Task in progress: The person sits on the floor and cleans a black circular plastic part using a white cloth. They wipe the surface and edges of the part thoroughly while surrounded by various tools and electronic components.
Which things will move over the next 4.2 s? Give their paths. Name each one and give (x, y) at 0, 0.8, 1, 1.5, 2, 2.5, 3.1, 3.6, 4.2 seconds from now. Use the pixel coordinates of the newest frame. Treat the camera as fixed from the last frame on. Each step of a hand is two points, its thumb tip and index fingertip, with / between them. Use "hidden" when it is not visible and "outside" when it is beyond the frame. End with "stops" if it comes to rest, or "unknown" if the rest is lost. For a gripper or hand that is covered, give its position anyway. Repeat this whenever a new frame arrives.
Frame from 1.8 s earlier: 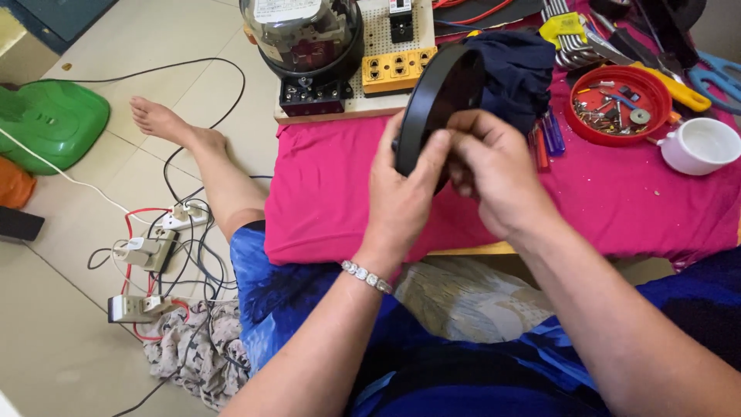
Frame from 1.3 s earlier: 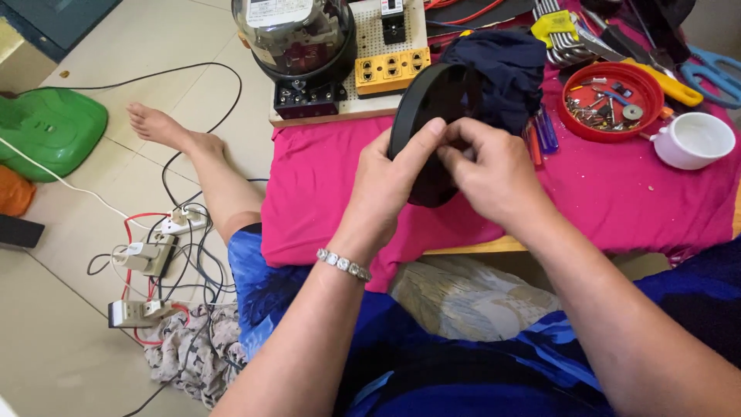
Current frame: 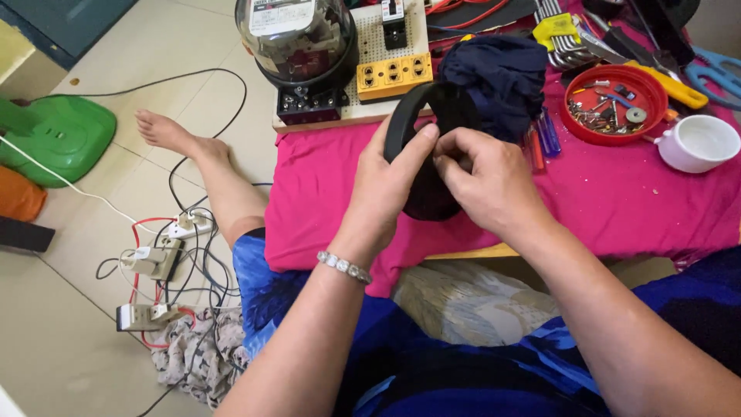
black circular plastic part: (432, 148) (446, 128) (446, 122) (465, 116) (453, 122) (454, 124) (456, 142) (452, 138) (462, 137)
small wad of white cloth: hidden (449, 142) (453, 123) hidden hidden hidden hidden (453, 132) hidden
left hand: (433, 127)/(425, 125) (427, 130)/(433, 150) (432, 137)/(444, 155) (485, 164)/(473, 139) (480, 141)/(465, 152) (466, 141)/(462, 159) (461, 128)/(459, 150) (440, 115)/(452, 140) (474, 131)/(471, 155)
right hand: (442, 166)/(436, 159) (455, 142)/(449, 132) (461, 130)/(456, 119) (477, 110)/(477, 118) (469, 130)/(463, 126) (460, 132)/(463, 132) (464, 135)/(468, 134) (460, 137)/(460, 128) (475, 138)/(479, 134)

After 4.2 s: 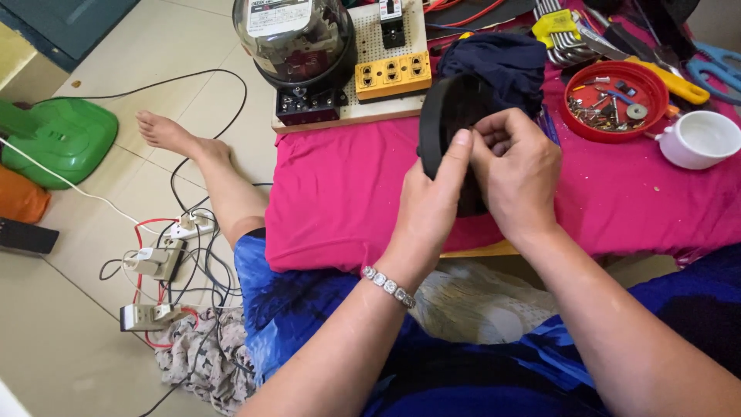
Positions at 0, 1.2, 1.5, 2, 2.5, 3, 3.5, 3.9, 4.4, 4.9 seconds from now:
black circular plastic part: (459, 139) (443, 136) (444, 139) (457, 130) (448, 131) (458, 137) (464, 142) (457, 136) (437, 139) (442, 122)
left hand: (470, 133)/(468, 156) (462, 154)/(454, 168) (464, 153)/(457, 175) (486, 143)/(464, 173) (482, 138)/(461, 176) (484, 150)/(461, 180) (492, 175)/(464, 138) (474, 165)/(450, 130) (449, 150)/(426, 117) (454, 148)/(418, 104)
right hand: (472, 140)/(476, 136) (464, 162)/(462, 155) (470, 163)/(473, 150) (470, 152)/(472, 153) (458, 174)/(476, 173) (467, 171)/(466, 176) (471, 175)/(472, 165) (462, 157)/(457, 162) (421, 186)/(423, 179) (446, 139)/(440, 133)

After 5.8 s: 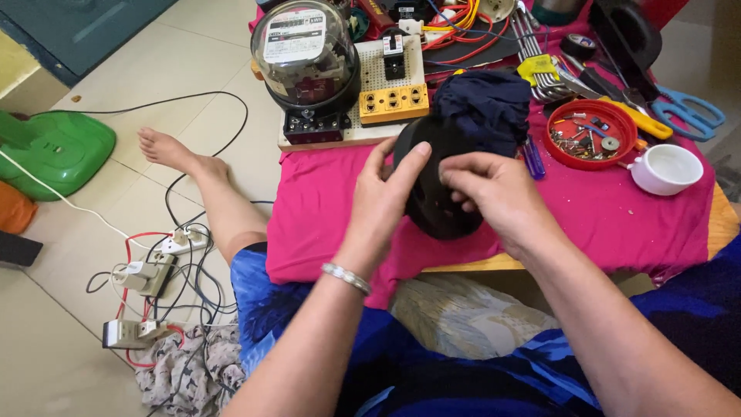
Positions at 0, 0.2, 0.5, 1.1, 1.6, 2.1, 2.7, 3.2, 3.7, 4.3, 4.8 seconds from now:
black circular plastic part: (441, 177) (432, 206) (455, 160) (448, 157) (464, 139) (468, 140) (451, 158) (457, 155) (463, 152) (466, 146) (446, 150)
small wad of white cloth: (443, 178) (430, 210) (460, 165) hidden hidden hidden hidden hidden hidden hidden hidden
left hand: (426, 145)/(401, 139) (432, 168)/(415, 157) (455, 161)/(428, 123) (456, 145)/(436, 112) (486, 184)/(429, 110) (477, 181)/(466, 172) (463, 150)/(446, 132) (482, 149)/(443, 106) (482, 181)/(460, 142) (490, 172)/(472, 165) (472, 150)/(442, 114)
right hand: (448, 177)/(444, 166) (433, 210)/(430, 201) (460, 168)/(462, 156) (446, 179)/(442, 174) (469, 152)/(470, 147) (472, 155)/(470, 151) (452, 170)/(447, 163) (469, 164)/(467, 156) (475, 156)/(471, 155) (475, 152)/(472, 150) (447, 173)/(444, 169)

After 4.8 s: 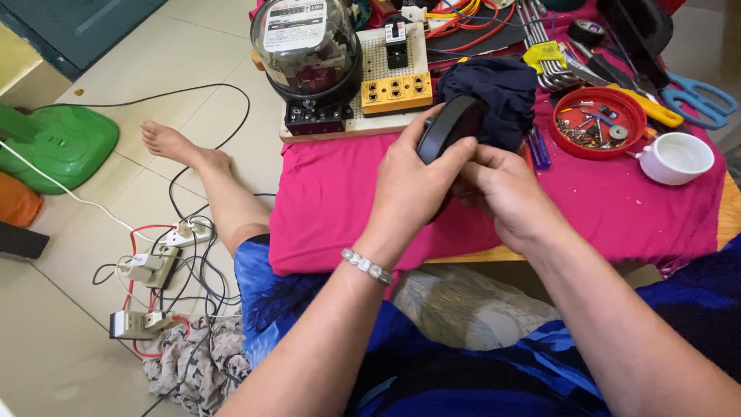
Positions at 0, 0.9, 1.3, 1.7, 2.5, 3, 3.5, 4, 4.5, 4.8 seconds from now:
black circular plastic part: (449, 145) (445, 149) (459, 131) (448, 142) (443, 164) (451, 166) (450, 170) (449, 173) (468, 192) (464, 201)
small wad of white cloth: hidden hidden hidden hidden (447, 172) (458, 157) (461, 137) stops
left hand: (476, 144)/(446, 108) (459, 150)/(443, 171) (473, 156)/(458, 145) (460, 141)/(454, 100) (444, 127)/(422, 112) (439, 134)/(421, 120) (435, 137)/(418, 123) (419, 129)/(421, 129) (423, 132)/(444, 148) (415, 131)/(445, 150)
right hand: (450, 168)/(447, 164) (448, 186)/(444, 178) (465, 154)/(469, 145) (446, 174)/(442, 174) (454, 166)/(452, 154) (467, 157)/(466, 151) (470, 147)/(460, 130) (475, 142)/(467, 131) (477, 134)/(468, 126) (457, 141)/(448, 137)

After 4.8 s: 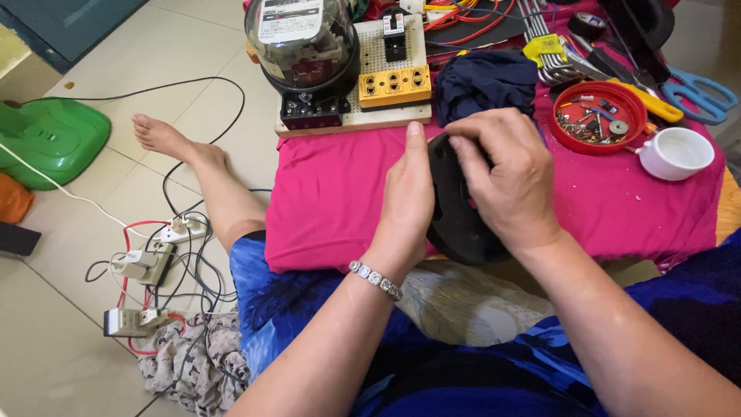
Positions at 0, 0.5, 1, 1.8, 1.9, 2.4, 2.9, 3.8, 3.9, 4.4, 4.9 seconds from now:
black circular plastic part: (464, 199) (466, 212) (467, 207) (476, 200) (470, 202) (457, 215) (463, 216) (464, 197) (469, 196) (470, 202) (465, 199)
small wad of white cloth: (463, 129) (457, 132) (451, 135) (481, 130) (480, 133) (446, 151) (434, 156) (481, 126) (479, 126) (466, 138) (459, 139)
left hand: (414, 127)/(445, 146) (419, 117)/(452, 152) (415, 119)/(454, 151) (467, 155)/(462, 139) (469, 165)/(454, 140) (462, 190)/(451, 156) (464, 188)/(457, 165) (459, 171)/(447, 153) (465, 166)/(453, 157) (458, 184)/(451, 142) (459, 182)/(449, 135)
right hand: (457, 138)/(448, 133) (450, 138)/(440, 133) (460, 131)/(454, 130) (492, 133)/(486, 124) (491, 135)/(485, 128) (448, 153)/(444, 145) (442, 156)/(440, 153) (489, 141)/(487, 129) (487, 141)/(480, 129) (479, 140)/(470, 131) (473, 143)/(463, 136)

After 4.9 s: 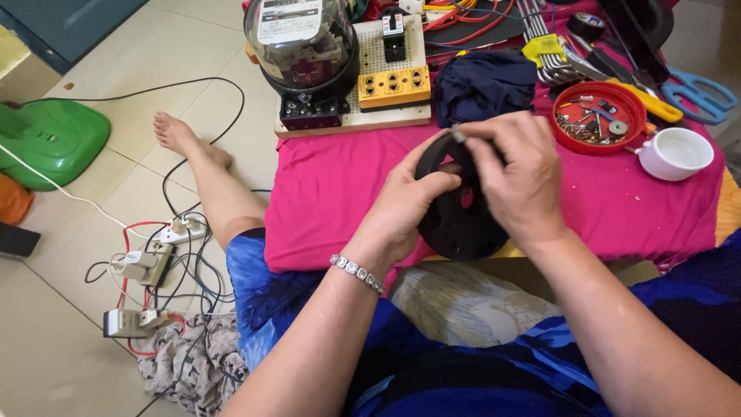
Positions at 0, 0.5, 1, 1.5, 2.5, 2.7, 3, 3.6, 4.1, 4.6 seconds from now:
black circular plastic part: (463, 196) (460, 184) (429, 151) (420, 145) (440, 159) (413, 146) (416, 150) (452, 176) (464, 184) (431, 156)
small wad of white cloth: (457, 136) (487, 123) (467, 138) (467, 137) (468, 134) (429, 158) (405, 165) (443, 143) (469, 132) (455, 143)
left hand: (458, 179)/(448, 132) (450, 171)/(434, 121) (412, 140)/(380, 103) (381, 125)/(363, 108) (403, 120)/(396, 108) (377, 114)/(368, 101) (377, 119)/(370, 107) (425, 133)/(419, 118) (440, 140)/(436, 126) (384, 122)/(379, 110)
right hand: (471, 140)/(461, 132) (492, 134)/(491, 125) (471, 151)/(471, 145) (406, 174)/(402, 165) (475, 147)/(473, 137) (441, 166)/(436, 160) (413, 173)/(411, 165) (455, 146)/(448, 141) (478, 133)/(472, 126) (463, 150)/(461, 143)

